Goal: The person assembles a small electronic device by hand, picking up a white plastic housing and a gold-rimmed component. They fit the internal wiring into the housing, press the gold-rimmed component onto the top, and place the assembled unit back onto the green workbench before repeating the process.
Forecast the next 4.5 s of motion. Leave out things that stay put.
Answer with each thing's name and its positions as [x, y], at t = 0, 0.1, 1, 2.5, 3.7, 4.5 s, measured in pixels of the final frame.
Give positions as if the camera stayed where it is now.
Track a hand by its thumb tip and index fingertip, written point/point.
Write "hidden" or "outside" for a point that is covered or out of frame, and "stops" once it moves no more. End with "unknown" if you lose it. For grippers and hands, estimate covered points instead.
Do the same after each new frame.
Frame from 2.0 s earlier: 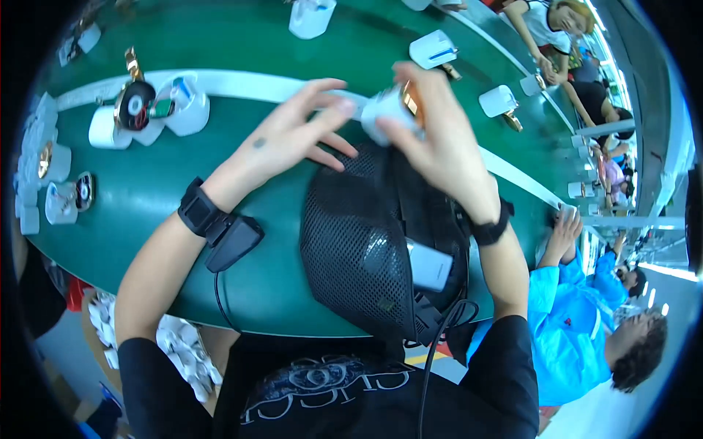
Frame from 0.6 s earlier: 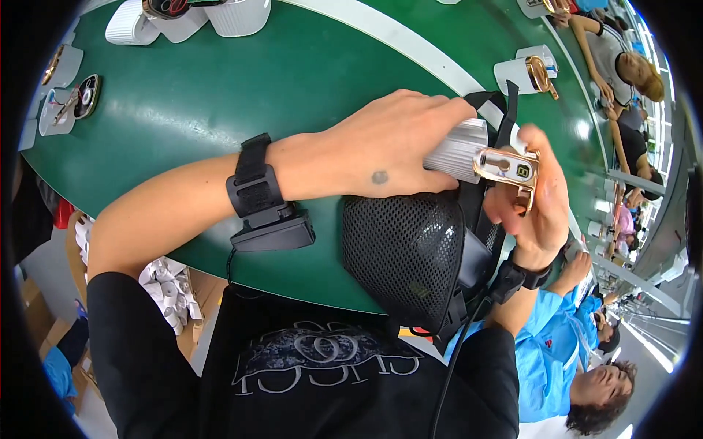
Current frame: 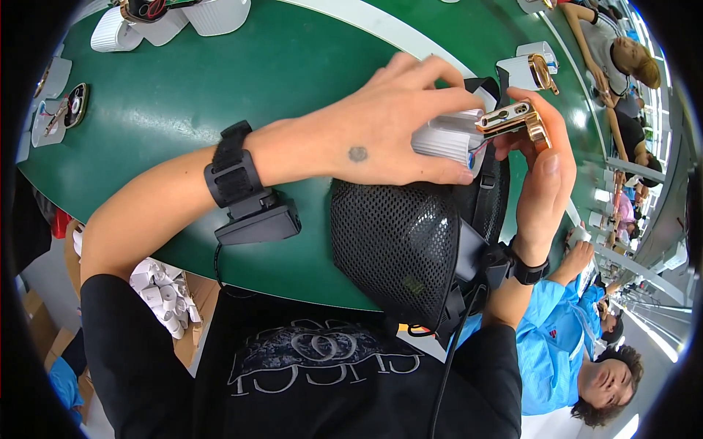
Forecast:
white device with gold-rimmed top: [475, 134] [475, 132] [471, 140] [441, 142] [452, 130] [531, 115]
left hand: [452, 169]/[474, 104] [450, 160]/[476, 103] [453, 177]/[482, 114] [458, 167]/[438, 136] [472, 149]/[471, 103] [554, 81]/[513, 91]
right hand: [532, 141]/[521, 87] [529, 143]/[510, 94] [487, 162]/[506, 97] [497, 146]/[505, 92] [453, 147]/[486, 74] [576, 87]/[520, 76]

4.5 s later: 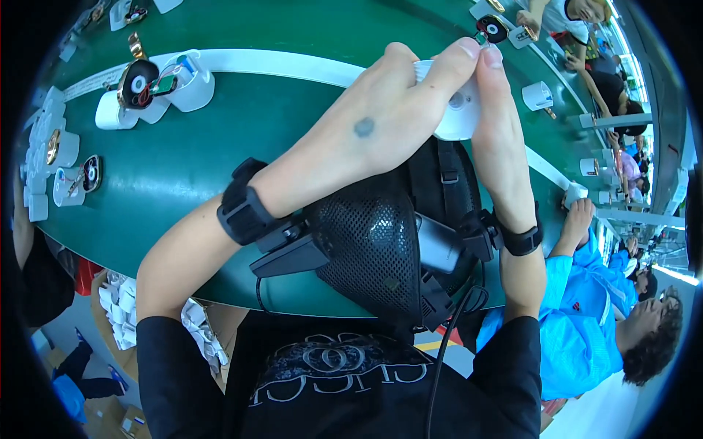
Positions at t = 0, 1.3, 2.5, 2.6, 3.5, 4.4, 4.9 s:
white device with gold-rimmed top: [453, 101] [326, 22] [377, 28] stops
white device with gold-rimmed top: [538, 97] [547, 109] [221, 98] stops
white device with gold-rimmed top: [489, 33] [489, 33] [517, 77] [508, 68] [396, 89] [369, 90] [366, 106]
left hand: [461, 62]/[442, 87] [330, 39]/[329, 5] [239, 164]/[185, 108] [303, 187]/[282, 92] [410, 128]/[404, 86] [404, 97]/[409, 90] [408, 134]/[409, 95]
right hand: [489, 58]/[444, 71] [542, 101]/[562, 113] [500, 79]/[519, 72] [485, 75]/[505, 62] [454, 63]/[429, 40] [396, 121]/[400, 58] [419, 137]/[409, 70]

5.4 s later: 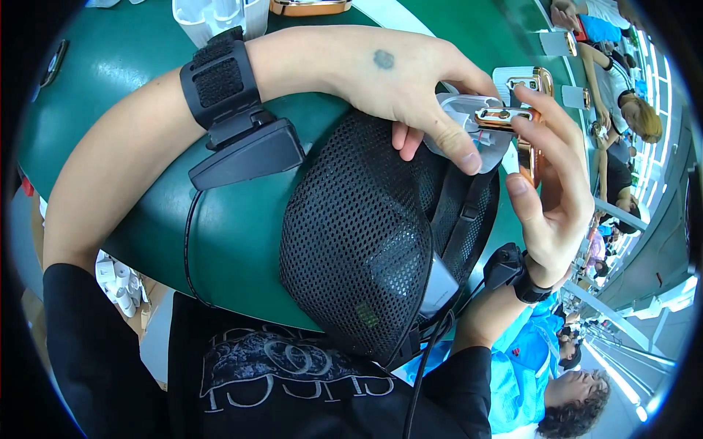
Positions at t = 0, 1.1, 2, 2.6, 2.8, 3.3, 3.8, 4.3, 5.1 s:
white device with gold-rimmed top: [521, 83] [521, 83] [521, 83] [570, 154] [638, 197] [638, 197] hidden hidden hidden
white device with gold-rimmed top: [489, 132] [462, 134] [539, 151] [554, 15] [561, 12] [561, 12] [561, 12] hidden hidden
white device with gold-rimmed top: hidden hidden hidden hidden hidden outside outside [513, 68] [509, 116]
left hand: [483, 175]/[479, 125] [485, 164]/[481, 118] [502, 123]/[494, 104] [485, 49]/outside [460, 89]/[474, 55] [452, 109]/[449, 98] [459, 40]/outside [482, 120]/[463, 31] [448, 143]/[437, 69]
right hand: [499, 183]/[519, 109] [495, 160]/[534, 90] [465, 156]/[532, 79] [541, 128]/[559, 115] [556, 129]/[580, 119] outside outside [558, 65]/[517, 9] [574, 94]/[522, 64]

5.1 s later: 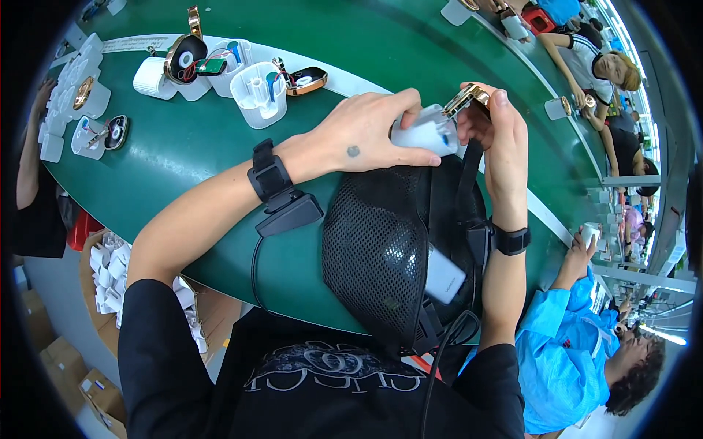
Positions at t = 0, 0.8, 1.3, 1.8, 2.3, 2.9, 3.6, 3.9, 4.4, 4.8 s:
white device with gold-rimmed top: [436, 126] [418, 148] [414, 150] [418, 156] [418, 158] [418, 158] [420, 161] [424, 157] stops
left hand: [427, 166]/[405, 116] [443, 164]/[442, 131] [433, 154]/[440, 137] [436, 157]/[445, 135] [443, 186]/[449, 147] [441, 185]/[452, 137] [440, 189]/[447, 146] [440, 186]/[449, 143] [445, 182]/[446, 141] [443, 181]/[445, 138]
right hand: [496, 88]/[459, 87] [455, 129]/[453, 101] [457, 132]/[451, 108] [449, 154]/[462, 114] [454, 157]/[470, 119] [452, 158]/[471, 115] [440, 167]/[458, 124] [448, 158]/[457, 118] [444, 159]/[460, 114] [442, 165]/[449, 119]

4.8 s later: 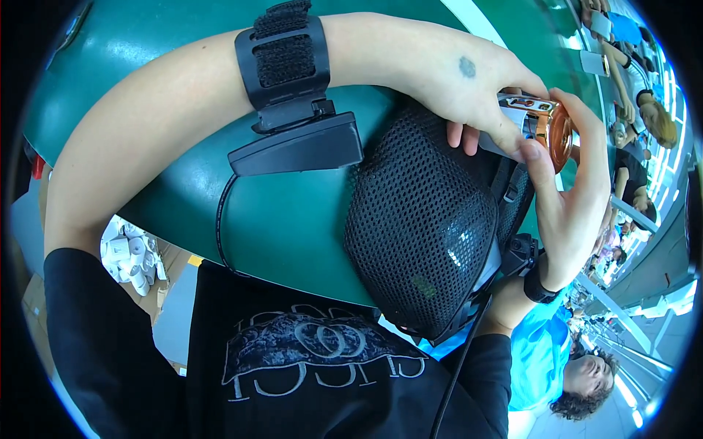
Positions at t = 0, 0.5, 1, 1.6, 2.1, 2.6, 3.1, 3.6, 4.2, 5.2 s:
white device with gold-rimmed top: outside outside outside outside [532, 82] [541, 70] [544, 83] [540, 82] [536, 77] [537, 76]
white device with gold-rimmed top: [529, 130] [527, 141] [585, 60] [607, 81] [607, 81] [607, 81] hidden hidden hidden hidden
left hand: [527, 159]/[525, 101] [563, 134]/[544, 121] [527, 107]/[510, 77] outside [493, 99]/[513, 31] [530, 98]/[532, 60] [518, 102]/[535, 66] [518, 122]/[526, 70] [516, 119]/[524, 67] [511, 113]/[533, 57]
right hand: [530, 138]/[560, 92] [490, 142]/[547, 78] [565, 64]/[597, 45] [390, 3]/outside [524, 118]/[526, 80] [569, 90]/[527, 52] [546, 115]/[573, 48] [551, 110]/[567, 41] [549, 104]/[562, 32] [550, 84]/[560, 30]

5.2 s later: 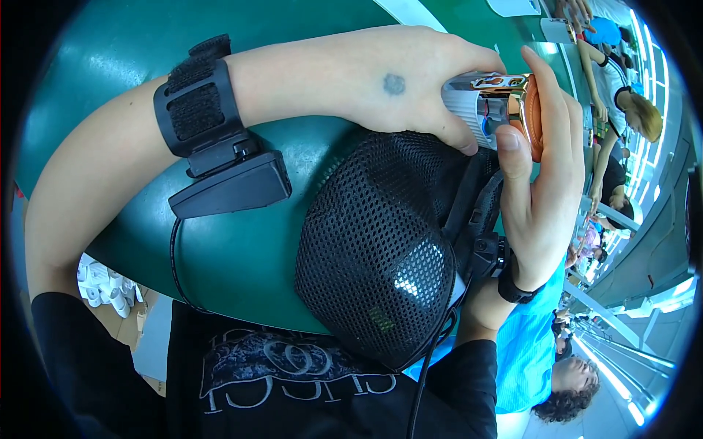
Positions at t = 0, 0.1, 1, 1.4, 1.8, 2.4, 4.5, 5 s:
white device with gold-rimmed top: [493, 111] [491, 110] [490, 113] [523, 123] outside [583, 94] stops
white device with gold-rimmed top: [513, 7] [513, 7] [513, 7] [513, 7] [513, 7] [537, 55] [533, 160] [526, 167]
left hand: [466, 147]/[496, 82] [470, 150]/[491, 86] [474, 156]/[491, 93] [529, 142]/[507, 125] [489, 3]/outside [488, 113]/[514, 17] [450, 149]/[510, 94] [458, 158]/[519, 108]
right hand: [505, 122]/[525, 57] [504, 118]/[522, 56] [481, 140]/[511, 63] [463, 153]/[537, 67] [521, 71]/[565, 48] [489, 91]/[524, 76] [542, 175]/[569, 147] [535, 165]/[557, 147]

